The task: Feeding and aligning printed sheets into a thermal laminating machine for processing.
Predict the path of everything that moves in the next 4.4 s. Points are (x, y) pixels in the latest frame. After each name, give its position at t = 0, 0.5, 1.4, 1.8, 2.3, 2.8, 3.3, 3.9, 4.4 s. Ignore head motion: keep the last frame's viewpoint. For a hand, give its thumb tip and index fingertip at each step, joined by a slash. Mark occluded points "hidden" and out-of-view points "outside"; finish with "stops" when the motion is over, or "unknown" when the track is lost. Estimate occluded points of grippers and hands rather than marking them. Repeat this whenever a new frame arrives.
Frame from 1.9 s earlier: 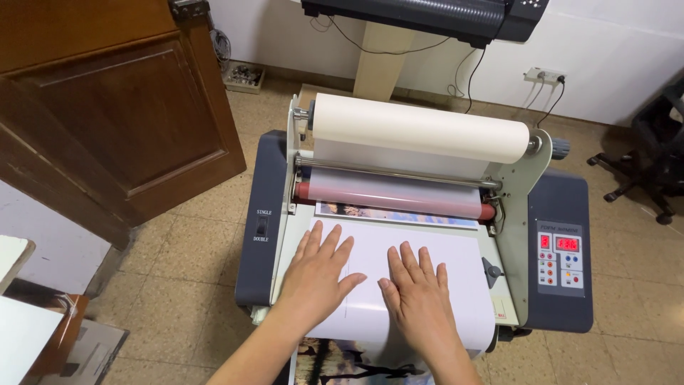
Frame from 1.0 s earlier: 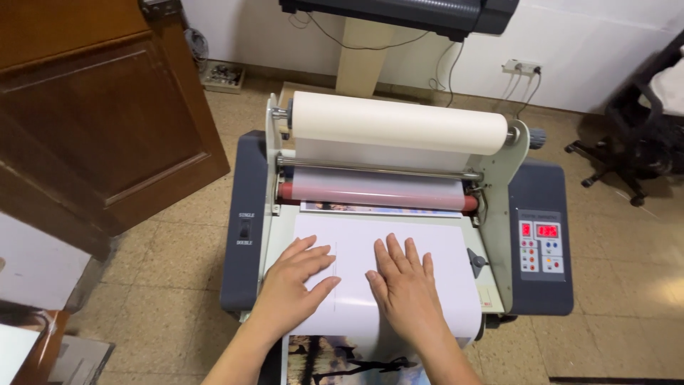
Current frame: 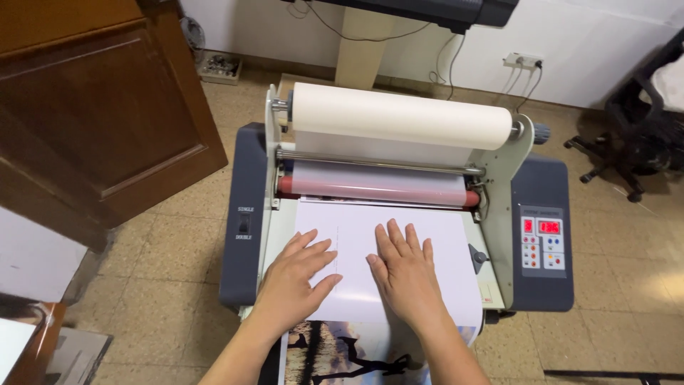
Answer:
right hand: (371, 257)/(378, 227) (370, 255)/(377, 226) (370, 254)/(377, 225) (370, 252)/(376, 224) (370, 249)/(376, 222) (369, 247)/(376, 219) (369, 244)/(375, 216) (387, 265)/(401, 236) (402, 297)/(419, 262)

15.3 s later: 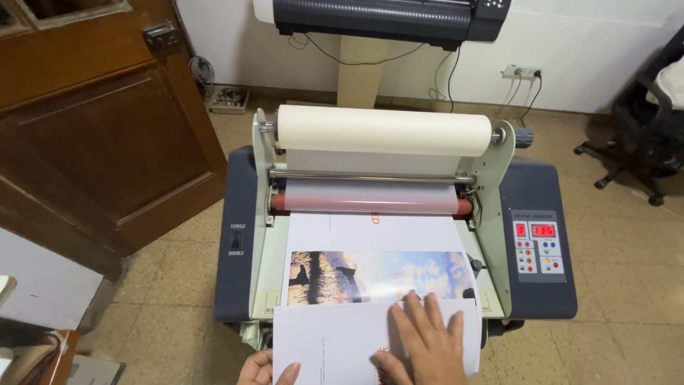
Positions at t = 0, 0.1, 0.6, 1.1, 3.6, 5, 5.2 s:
second printed sheet with runner photo and logo: (374, 344) (372, 347) (339, 346) (346, 346) (387, 332) (370, 344) (372, 341)
left hand: (295, 362)/(283, 355) (295, 365)/(283, 357) (301, 380)/outside outside/(285, 382) unknown
right hand: (378, 353)/(395, 302) (362, 355)/(376, 302) unknown

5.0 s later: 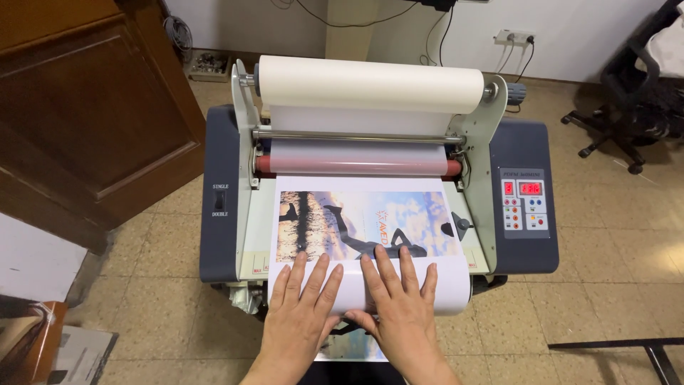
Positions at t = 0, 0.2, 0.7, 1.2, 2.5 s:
right hand: (346, 315)/(364, 258) (346, 312)/(365, 256) (375, 303)/(398, 248) (374, 299)/(397, 247) (375, 321)/(399, 262)

